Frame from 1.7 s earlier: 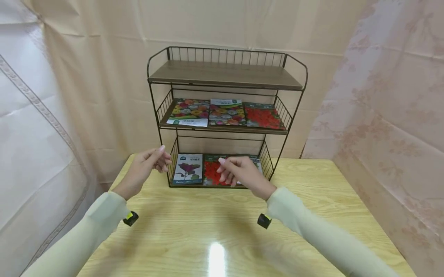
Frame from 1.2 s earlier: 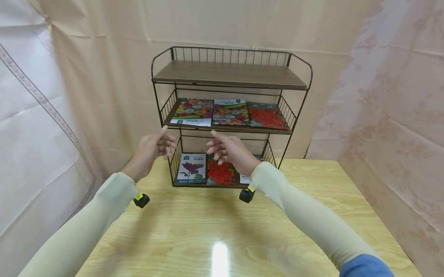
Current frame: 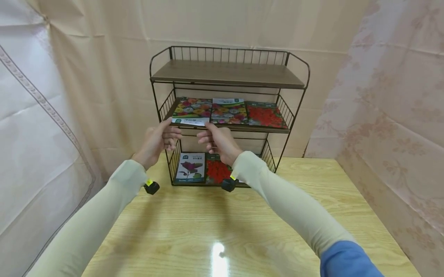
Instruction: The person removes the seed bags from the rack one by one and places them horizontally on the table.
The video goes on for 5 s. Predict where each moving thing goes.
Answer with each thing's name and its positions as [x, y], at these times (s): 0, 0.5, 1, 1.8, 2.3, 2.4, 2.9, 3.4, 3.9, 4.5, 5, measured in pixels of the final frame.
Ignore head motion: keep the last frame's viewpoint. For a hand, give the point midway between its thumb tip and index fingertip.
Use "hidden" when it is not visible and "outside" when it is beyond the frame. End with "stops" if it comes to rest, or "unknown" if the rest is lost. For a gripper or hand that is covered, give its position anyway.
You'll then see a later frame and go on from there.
seed packet with multicolored flowers: [192, 111] [192, 111] [191, 112] [189, 115] [186, 119] [186, 120] [184, 125] [184, 134] [182, 144] [176, 161] [173, 171]
left hand: [177, 125] [178, 125] [178, 125] [175, 134] [171, 141] [172, 143] [169, 151] [168, 160] [166, 173] [160, 193] [155, 203]
right hand: [202, 129] [202, 126] [204, 131] [202, 135] [203, 143] [204, 145] [203, 153] [202, 162] [201, 174] [194, 194] [188, 203]

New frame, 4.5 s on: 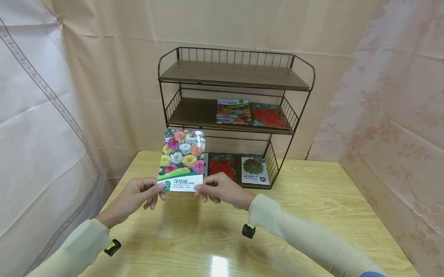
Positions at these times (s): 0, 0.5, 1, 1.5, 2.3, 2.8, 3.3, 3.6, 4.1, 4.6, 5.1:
seed packet with multicolored flowers: [182, 159] [178, 169] [174, 181] [170, 190] [163, 201] [159, 204] [148, 211] [144, 213] [144, 218] [144, 222] [144, 223]
left hand: [165, 191] [160, 200] [156, 211] [152, 220] [144, 230] [139, 232] [129, 239] [125, 241] [122, 247] [118, 249] [117, 240]
right hand: [198, 192] [192, 201] [189, 213] [183, 221] [174, 231] [168, 235] [156, 241] [151, 243] [152, 248] [152, 252] [157, 242]

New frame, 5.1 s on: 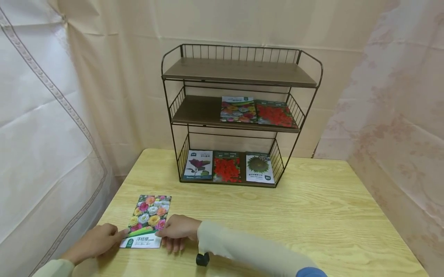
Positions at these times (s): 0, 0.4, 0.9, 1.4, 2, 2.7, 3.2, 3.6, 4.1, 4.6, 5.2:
left hand: [123, 237] [135, 215] [153, 192] [168, 181] [187, 162] [211, 141] [223, 132] [226, 128] stops
right hand: [162, 240] [174, 213] [190, 186] [215, 161] [236, 145] [249, 135] [253, 131] [251, 128] [251, 127] [251, 129] [246, 129]

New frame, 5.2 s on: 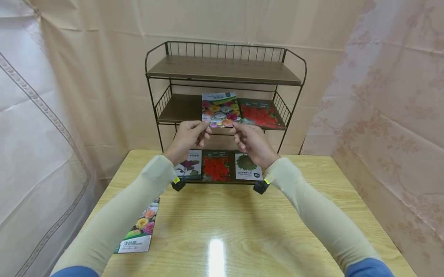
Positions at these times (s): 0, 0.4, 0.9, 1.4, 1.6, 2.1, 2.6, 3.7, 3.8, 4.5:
seed packet with multicolored flowers: [221, 110] [214, 109] [211, 111] [212, 115] [211, 118] [207, 125] [200, 134] [193, 150] [192, 151] [188, 158]
left hand: [211, 127] [206, 129] [201, 132] [199, 139] [197, 142] [193, 152] [186, 164] [178, 181] [177, 183] [173, 191]
right hand: [234, 127] [231, 126] [229, 129] [229, 139] [228, 143] [225, 152] [220, 164] [214, 178] [213, 180] [209, 188]

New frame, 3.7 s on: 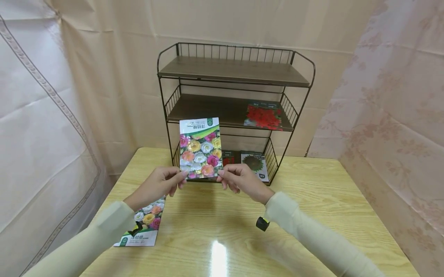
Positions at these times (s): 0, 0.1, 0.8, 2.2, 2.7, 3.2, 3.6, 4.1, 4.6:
seed packet with multicolored flowers: [201, 148] [200, 149] [196, 156] [188, 181] [185, 189] [183, 196] [182, 202] [181, 209] [179, 216]
left hand: [186, 179] [185, 180] [180, 188] [172, 207] [169, 217] [165, 222] [164, 228] [162, 235] [161, 239]
right hand: [220, 177] [220, 178] [215, 186] [204, 208] [202, 217] [198, 223] [197, 229] [195, 236] [194, 241]

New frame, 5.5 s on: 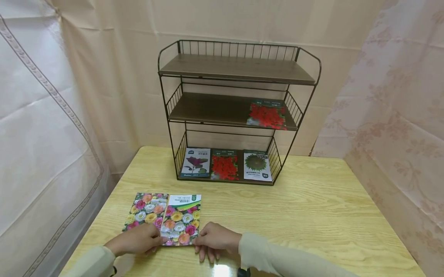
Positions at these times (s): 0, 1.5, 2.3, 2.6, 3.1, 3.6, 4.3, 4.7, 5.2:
left hand: [162, 245] [173, 224] [185, 208] [195, 199] [207, 192] [216, 188] [228, 175] [232, 169] [238, 159]
right hand: [196, 248] [198, 226] [208, 206] [214, 198] [221, 188] [232, 179] [245, 171] [249, 166] [261, 157]

